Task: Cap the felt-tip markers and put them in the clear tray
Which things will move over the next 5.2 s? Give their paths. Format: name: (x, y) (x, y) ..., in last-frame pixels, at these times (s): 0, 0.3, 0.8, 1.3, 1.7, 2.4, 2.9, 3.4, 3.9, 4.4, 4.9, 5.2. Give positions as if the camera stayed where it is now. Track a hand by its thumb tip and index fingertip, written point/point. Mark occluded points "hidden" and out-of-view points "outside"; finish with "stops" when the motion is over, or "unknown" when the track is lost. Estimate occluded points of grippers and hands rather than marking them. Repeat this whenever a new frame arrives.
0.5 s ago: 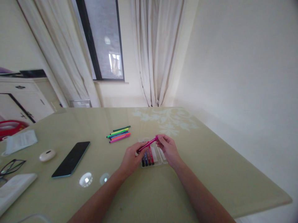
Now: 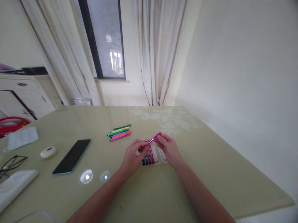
magenta felt-tip marker: (150, 142) (159, 146) (154, 153) stops
pink felt-tip marker: (120, 138) (120, 138) (120, 138) (120, 138) (120, 138) (133, 138) (156, 141) (155, 152) (154, 152) (145, 153) stops
orange felt-tip marker: (122, 135) (122, 135) (122, 135) (122, 135) (122, 135) (122, 135) (122, 135) (122, 135) (122, 135) (122, 135) (124, 138) (130, 135)
clear plastic marker tray: (156, 152) (156, 152) (156, 152) (156, 152) (156, 152) (156, 152) (156, 152) (156, 152) (155, 152) (149, 153) stops
left hand: (148, 147)/(149, 145) (154, 159)/(154, 145) (153, 163)/(156, 153) (154, 160)/(157, 153) (153, 158)/(156, 154) (132, 137)/(133, 141) (149, 149)/(153, 148) (151, 158)/(155, 151) (148, 158)/(155, 154) (123, 139)/(127, 134) (120, 139)/(121, 140) (128, 137)/(129, 137)
right hand: (157, 136)/(157, 136) (160, 135)/(159, 134) (152, 144)/(151, 144) (153, 145)/(152, 146) (152, 145)/(152, 148) (153, 142)/(152, 144) (160, 134)/(158, 137) (154, 145)/(152, 143) (155, 147)/(154, 147) (158, 143)/(156, 141) (157, 143)/(154, 140) (155, 141)/(153, 140)

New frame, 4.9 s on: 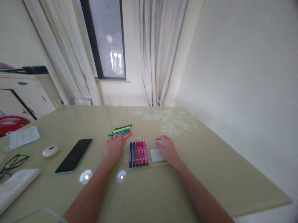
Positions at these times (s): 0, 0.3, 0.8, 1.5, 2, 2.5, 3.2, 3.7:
orange felt-tip marker: (126, 138) (132, 134) (152, 146) (158, 148) (151, 152) stops
light blue felt-tip marker: (124, 133) (124, 133) (124, 133) (124, 133) (124, 133) (124, 133) (148, 144) (156, 143)
left hand: (122, 139)/(122, 139) (129, 137)/(131, 137) (150, 148)/(154, 150) (146, 150)/(151, 146) (145, 156)/(152, 155) (120, 139)/(124, 132) (148, 145)/(147, 145) (149, 150)/(153, 147)
right hand: (158, 143)/(155, 140) (156, 141)/(154, 140) (154, 139)/(153, 143) (155, 140)/(154, 142) (152, 150)/(150, 150) (153, 148)/(150, 149) (152, 142)/(151, 146) (156, 138)/(154, 141)

